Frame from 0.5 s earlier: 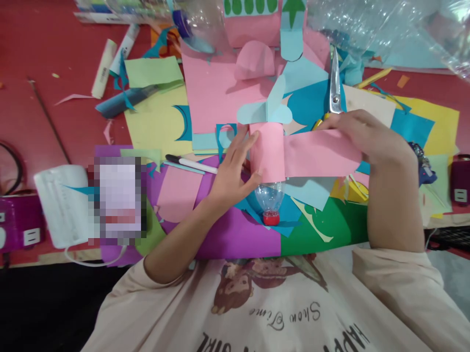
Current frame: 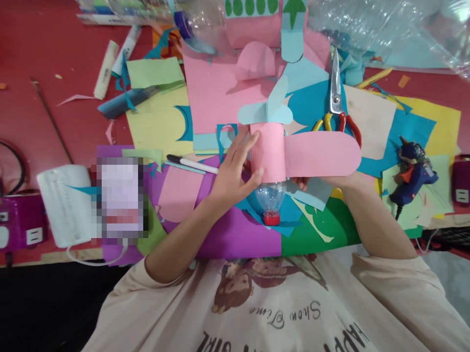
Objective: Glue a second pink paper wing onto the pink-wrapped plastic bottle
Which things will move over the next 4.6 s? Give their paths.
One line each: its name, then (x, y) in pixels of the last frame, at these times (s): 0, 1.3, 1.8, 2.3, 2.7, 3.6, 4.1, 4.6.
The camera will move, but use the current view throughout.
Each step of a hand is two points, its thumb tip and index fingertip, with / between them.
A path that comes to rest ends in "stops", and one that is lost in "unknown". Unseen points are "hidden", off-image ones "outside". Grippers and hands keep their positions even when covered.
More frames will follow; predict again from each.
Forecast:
pink-wrapped plastic bottle: (269, 159) (270, 159) (270, 159) (269, 159) (270, 159) (270, 159) (271, 136) (275, 135)
pink paper wing: (323, 154) (329, 147) (324, 148) (319, 150) (326, 153) (331, 151) (325, 129) (319, 134)
left hand: (263, 171)/(259, 132) (266, 172)/(259, 133) (267, 174)/(261, 133) (268, 174)/(260, 133) (264, 170)/(258, 133) (269, 173)/(262, 133) (251, 155)/(251, 126) (197, 178)/(183, 165)
right hand: (296, 153)/(295, 179) (289, 163)/(298, 178) unknown

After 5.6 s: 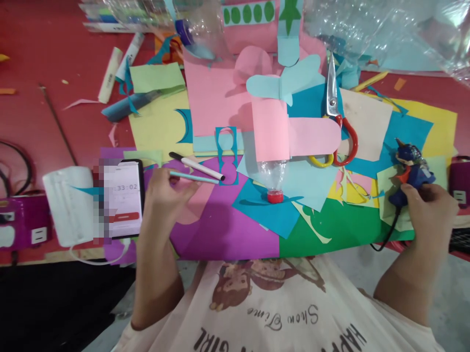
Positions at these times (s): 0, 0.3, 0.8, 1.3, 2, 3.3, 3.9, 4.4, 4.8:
pink paper wing: (194, 198) (180, 189) (249, 179) (256, 188) (258, 196) stops
dark blue hot glue gun: (415, 174) (437, 172) (407, 181) (359, 184) (330, 187) (322, 188) (323, 189) (326, 191) (327, 192)
left hand: (197, 182)/(180, 181) (185, 178)/(168, 192) (250, 185)/(244, 183) (262, 171)/(247, 160) (263, 175)/(259, 182) (262, 175)/(261, 180) (261, 174)/(262, 179) (260, 174)/(263, 177) (260, 173)/(259, 178)
right hand: (398, 189)/(414, 193) (429, 188)/(434, 189) (376, 196)/(381, 187) (344, 193)/(337, 196) (316, 198)/(309, 207) (308, 200)/(300, 210) (309, 201)/(305, 212) (309, 202)/(308, 212) (312, 203)/(309, 213)

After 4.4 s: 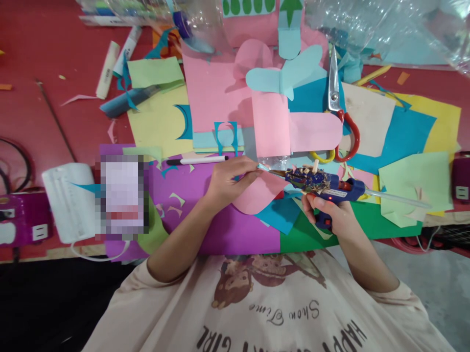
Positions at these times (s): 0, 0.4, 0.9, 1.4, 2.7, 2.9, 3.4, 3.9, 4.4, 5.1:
dark blue hot glue gun: (328, 186) (329, 187) (331, 186) (332, 187) (336, 188) (336, 188) (336, 189) (337, 189) (339, 191) (341, 191)
left hand: (261, 169)/(264, 173) (261, 168)/(259, 174) (259, 167)/(256, 174) (255, 165)/(254, 171) (254, 165)/(253, 171) (253, 165)/(252, 170) (254, 165)/(253, 170) (254, 165)/(249, 170) stops
right hand: (310, 198)/(309, 208) (313, 199)/(310, 209) (315, 199)/(311, 210) (314, 200)/(313, 208) (320, 200)/(316, 211) (319, 199)/(317, 212) (318, 200)/(317, 212) (320, 201)/(320, 213) (322, 202)/(321, 212) (324, 202)/(322, 208)

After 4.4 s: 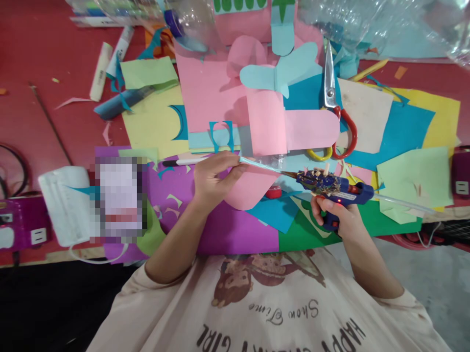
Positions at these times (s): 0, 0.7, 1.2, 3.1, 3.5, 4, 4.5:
pink-wrapped plastic bottle: (267, 129) (267, 129) (267, 129) (267, 129) (267, 129) (267, 131) (274, 158)
pink paper wing: (312, 129) (312, 129) (312, 129) (312, 129) (312, 129) (313, 128) (333, 147)
pink paper wing: (248, 187) (248, 187) (247, 187) (197, 166) (194, 169) (196, 169) hidden
dark blue hot glue gun: (336, 189) (337, 189) (339, 190) (415, 173) stops
left hand: (250, 164)/(243, 170) (249, 164)/(242, 171) (246, 163)/(241, 171) (190, 137)/(180, 150) (185, 142)/(175, 153) (189, 146)/(182, 154) unknown
right hand: (319, 200)/(318, 210) (321, 200)/(320, 206) (323, 201)/(319, 207) (433, 170)/(433, 200) (369, 175)/(355, 181) (298, 158)/(291, 134) (303, 186)/(304, 157)

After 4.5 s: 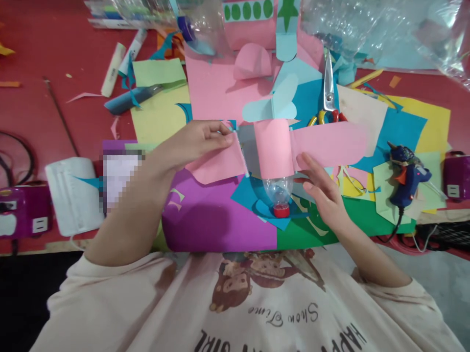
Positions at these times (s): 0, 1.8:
pink paper wing: (330, 146) (309, 155)
right hand: (302, 183)/(303, 154) (278, 198)/(283, 158)

